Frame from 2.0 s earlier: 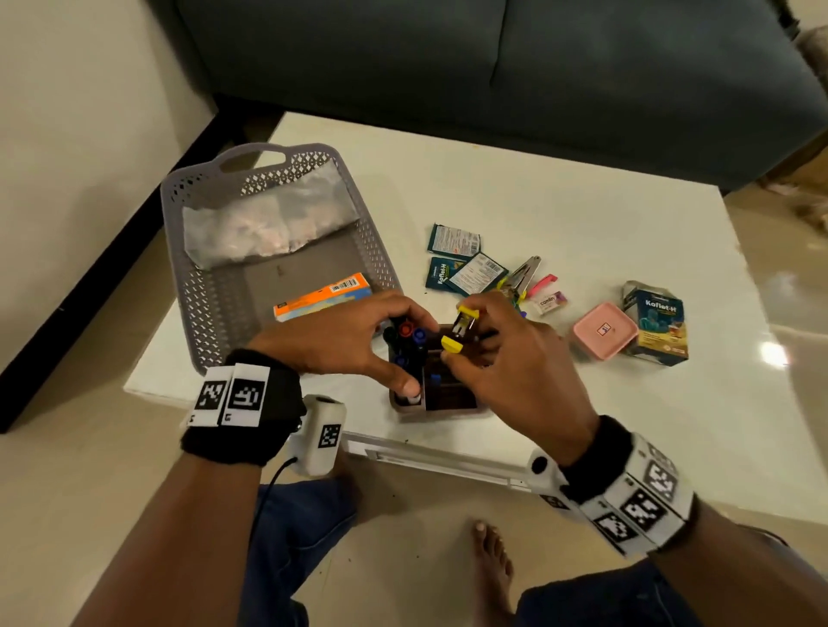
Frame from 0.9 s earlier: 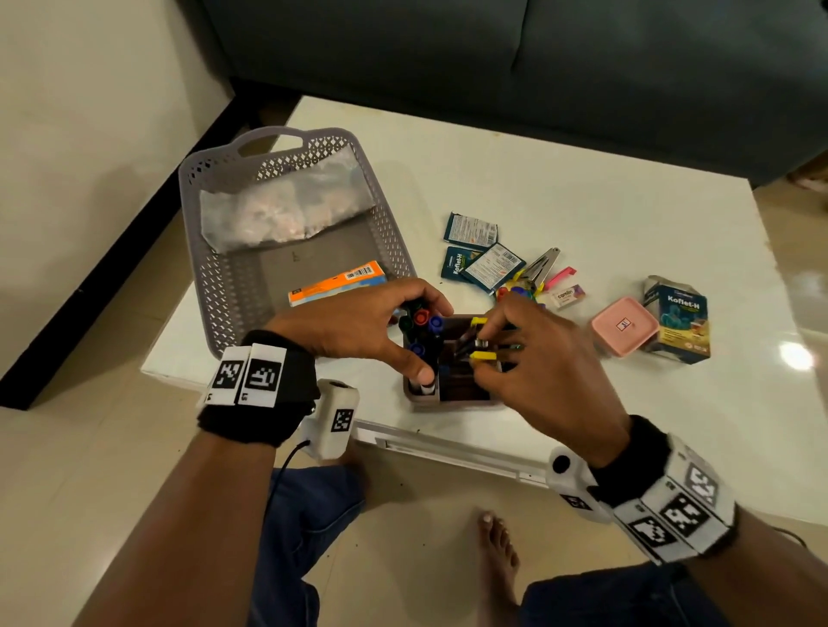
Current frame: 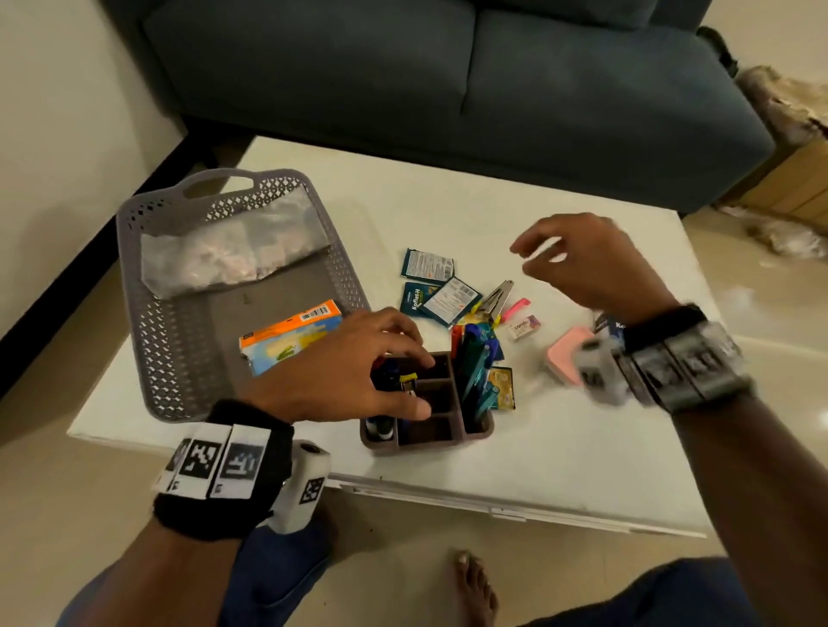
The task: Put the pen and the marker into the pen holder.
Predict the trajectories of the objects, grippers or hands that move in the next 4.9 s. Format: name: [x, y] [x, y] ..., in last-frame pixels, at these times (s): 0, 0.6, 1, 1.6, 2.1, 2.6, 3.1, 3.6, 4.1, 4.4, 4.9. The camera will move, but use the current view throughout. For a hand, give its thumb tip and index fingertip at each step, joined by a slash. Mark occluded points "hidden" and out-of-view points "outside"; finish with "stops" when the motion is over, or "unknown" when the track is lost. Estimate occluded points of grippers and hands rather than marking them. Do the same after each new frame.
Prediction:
yellow and black stapler: [406, 376] [409, 394] stops
yellow and black stapler: [493, 301] [493, 258] [445, 373] [420, 398] [428, 401] stops
small white staple box: [524, 327] [524, 327] [524, 327] [524, 327] [524, 327] [511, 323] [500, 340] [447, 432] [433, 446] [535, 470] [682, 506]
mauve pen holder with pens: [428, 403] [428, 403] [428, 403] [428, 403] [428, 403] [428, 403] [428, 403] [428, 403] [428, 403] [414, 410] [455, 413]
teal and yellow tea sachet: [501, 388] [501, 388] [501, 388] [501, 388] [501, 388] [501, 388] [501, 388] [501, 388] [501, 388] [501, 388] [543, 405]
left hand: [430, 409]/[436, 368] [417, 413]/[425, 361] [414, 413]/[419, 368] [431, 415]/[417, 380] [430, 361]/[424, 357] [397, 330]/[403, 342] [428, 376]/[428, 356] [410, 348]/[406, 354] [408, 363]/[409, 349] [372, 453]/[401, 331] [396, 453]/[422, 330]
right hand: [522, 273]/[509, 255] [489, 278]/[493, 251] [444, 398]/[437, 345] [440, 414]/[421, 368] [519, 298]/[516, 284] [500, 336]/[500, 325] [489, 345]/[494, 330] [438, 420]/[460, 408] [422, 449]/[428, 424] [417, 450]/[412, 411] [509, 422]/[505, 393]

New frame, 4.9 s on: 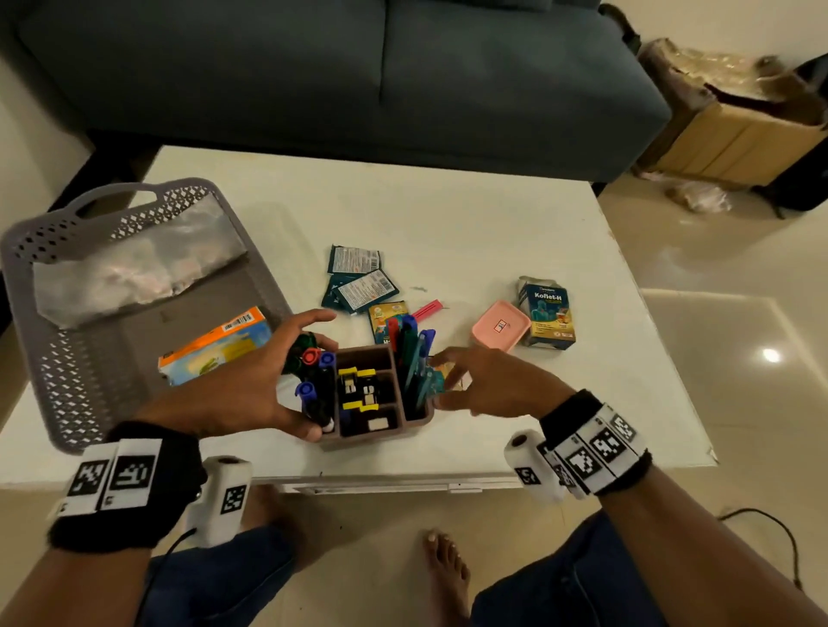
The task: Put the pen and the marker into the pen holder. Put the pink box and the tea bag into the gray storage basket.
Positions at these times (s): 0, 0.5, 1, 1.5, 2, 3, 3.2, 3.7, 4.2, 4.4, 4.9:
mauve pen holder with pens: [367, 394] [429, 410] [462, 400] [481, 405] [526, 411] [542, 395] [549, 403] [552, 391] stops
small pink box: [501, 327] [501, 327] [501, 327] [501, 327] [501, 327] [501, 327] [501, 327] [501, 327] [505, 319] [470, 323] [411, 386]
teal and yellow tea sachet: [460, 379] [498, 386] [528, 391] [550, 370] hidden hidden hidden hidden hidden hidden [670, 403]
left hand: [321, 442]/[336, 319] [381, 450]/[404, 327] [416, 441]/[419, 321] [442, 452]/[434, 350] [488, 458]/[480, 358] [473, 410]/[448, 344] [472, 425]/[451, 359] [479, 319]/[457, 305] [493, 343]/[500, 300] [470, 348]/[477, 306] [390, 419]/[402, 359]
right hand: [434, 396]/[431, 369] [475, 424]/[463, 392] [522, 426]/[511, 372] [563, 384]/[569, 375] [573, 406]/[559, 383] [569, 405]/[541, 348] [591, 379]/[563, 343] [615, 346]/[600, 349] [612, 326]/[598, 328] [610, 324]/[597, 324] [500, 371]/[479, 377]

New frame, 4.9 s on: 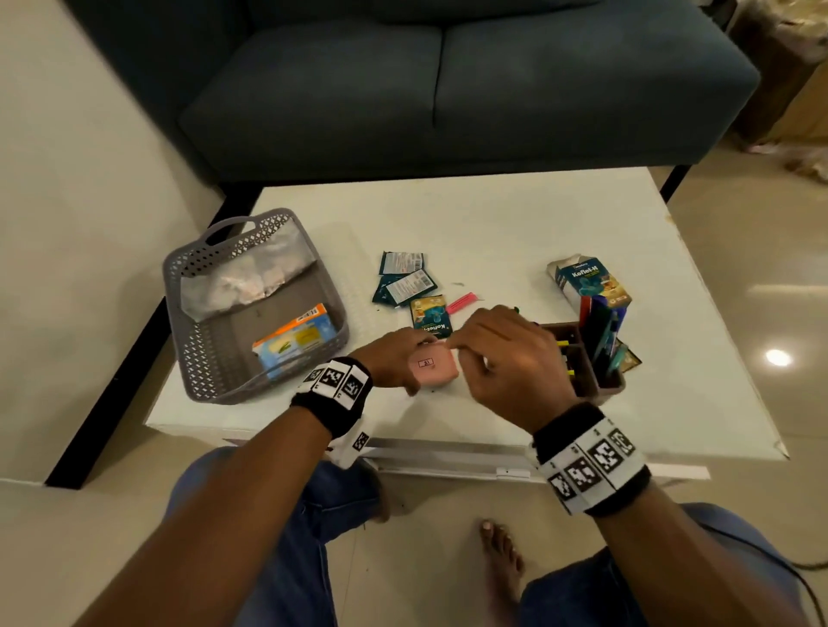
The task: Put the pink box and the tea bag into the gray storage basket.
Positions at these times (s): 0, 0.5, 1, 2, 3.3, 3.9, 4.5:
small pink box: [432, 365] [384, 369] [328, 353] stops
pink bag clip: [461, 303] [461, 303] [470, 301] [417, 306] [375, 278] [422, 266] [399, 321]
blue and orange packet of bag clips: [294, 339] [294, 339] [294, 339] [294, 339] [354, 289] [366, 298] [370, 338]
left hand: [415, 393]/[429, 344] [401, 397]/[407, 349] [466, 313]/[454, 302] [408, 306]/[415, 304] [353, 348]/[353, 300] [328, 318]/[339, 299] [344, 312]/[342, 281]
right hand: [469, 334]/[456, 341] [428, 397]/[427, 381] [452, 358]/[456, 364] [415, 312]/[415, 296] [369, 289]/[367, 288] [416, 284]/[416, 282] [397, 323]/[396, 318]

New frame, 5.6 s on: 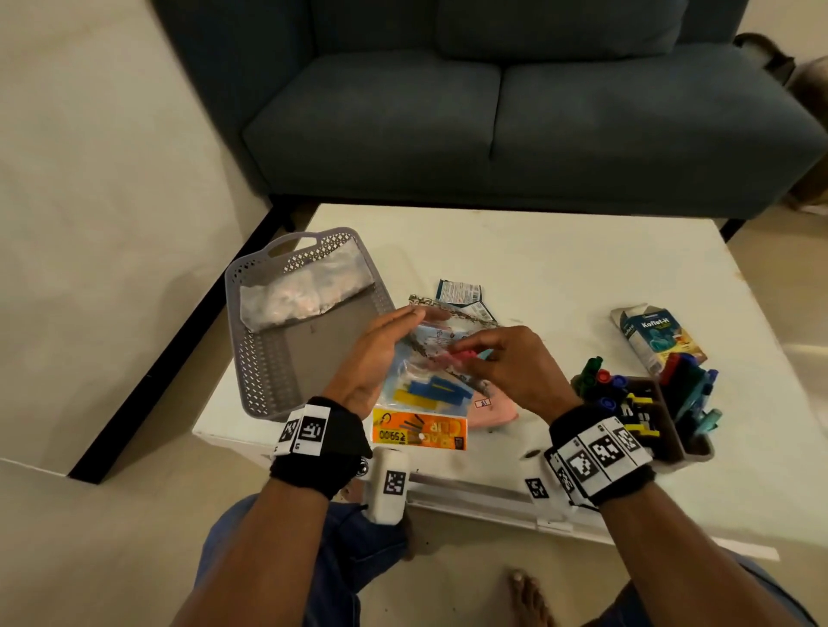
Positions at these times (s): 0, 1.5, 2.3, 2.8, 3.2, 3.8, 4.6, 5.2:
small pink box: [492, 410] [492, 410] [492, 410] [492, 410] [492, 410] [492, 410] [492, 410] [463, 395]
pink bag clip: [462, 354] [436, 377] [442, 344] hidden hidden hidden hidden hidden
blue and orange packet of bag clips: [427, 385] [455, 372] [467, 357] [456, 349] [456, 338] [462, 326] [397, 329] [357, 370]
left hand: [417, 310]/[445, 317] [402, 300]/[429, 307] [386, 293]/[409, 291] [428, 351]/[440, 323] [419, 333]/[439, 320] [434, 319]/[442, 324] [382, 329]/[378, 325] [339, 378]/[323, 377]
right hand: [459, 359]/[450, 348] [468, 337]/[493, 296] [512, 328]/[507, 325] [480, 346]/[471, 316] [477, 380]/[461, 327] [479, 319]/[488, 310] [443, 344]/[446, 310] [486, 426]/[474, 373]

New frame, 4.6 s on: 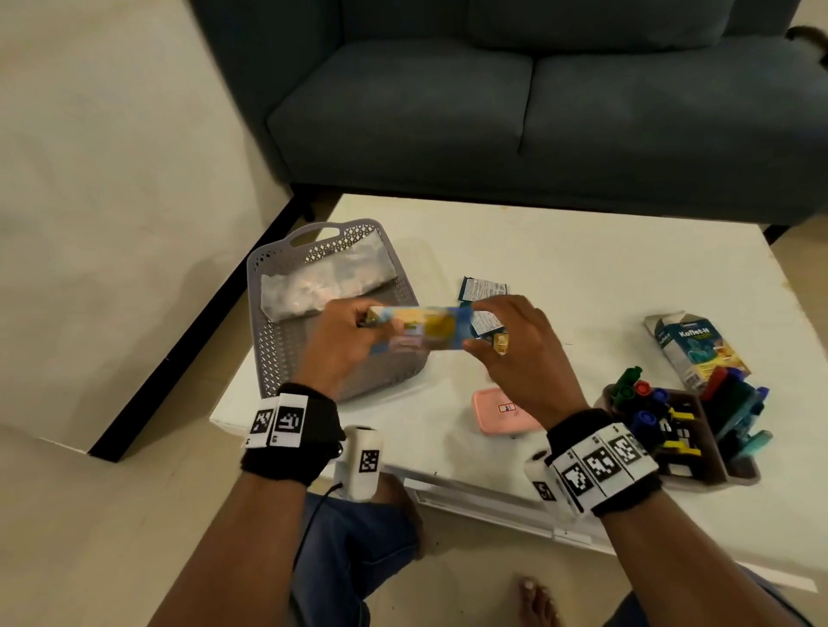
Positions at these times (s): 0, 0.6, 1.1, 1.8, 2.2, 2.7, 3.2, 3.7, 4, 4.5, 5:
small pink box: [505, 410] [497, 402] [347, 318] [348, 322] [357, 322] [363, 325] [363, 320] [365, 324] [376, 356] stops
blue and orange packet of bag clips: [422, 327] [376, 366] [377, 370] [367, 364] [377, 366] [366, 368] [361, 365] [366, 366] [352, 373] stops
left hand: [406, 326]/[401, 322] [356, 373]/[340, 371] [350, 369]/[341, 361] [345, 365]/[339, 358] [355, 381]/[355, 366] [350, 386]/[345, 367] [345, 381]/[343, 363] [350, 375]/[347, 342] [353, 374]/[350, 350] [362, 369]/[362, 346] [356, 361]/[353, 331]
right hand: [468, 345]/[473, 309] [508, 431]/[497, 376] [384, 339]/[363, 299] [381, 327]/[365, 298] [396, 338]/[386, 334] [390, 338]/[378, 307] [384, 327]/[386, 308] [392, 337]/[395, 310] [409, 358]/[391, 333] [400, 363]/[381, 342] [380, 347]/[368, 314]

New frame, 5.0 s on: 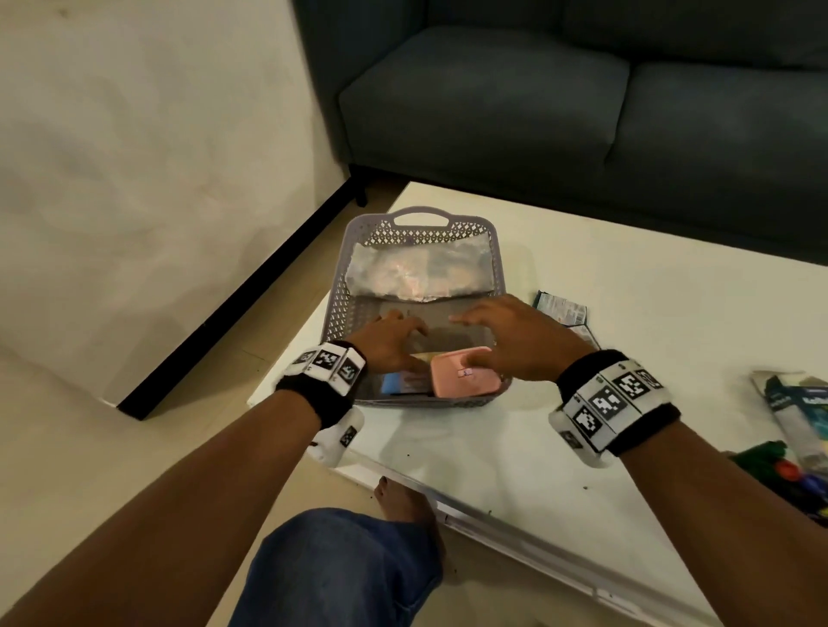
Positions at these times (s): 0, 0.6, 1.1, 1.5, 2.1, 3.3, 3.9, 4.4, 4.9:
mauve pen holder with pens: [790, 486] [790, 486] [790, 486] [790, 486] outside [739, 405] stops
teal Koflet-H carton: [798, 410] [798, 410] [798, 410] [798, 410] [788, 406] outside [603, 408] [598, 399] [583, 408]
teal and yellow tea sachet: hidden [573, 388] [583, 467] [616, 404] [725, 517] [659, 387] [567, 288] [593, 335] [607, 349]
left hand: [425, 368]/[424, 333] [548, 374]/[541, 358] [570, 403]/[577, 382] [620, 414]/[634, 397] [822, 575]/[728, 544] [665, 389]/[671, 389] [571, 315]/[583, 275] [600, 360]/[566, 290] [602, 383]/[596, 345]
right hand: [462, 360]/[451, 319] [570, 409]/[585, 367] [589, 434]/[597, 415] [741, 375]/[745, 353] outside outside [637, 483]/[680, 391] [616, 458]/[671, 379] [610, 467]/[651, 384]

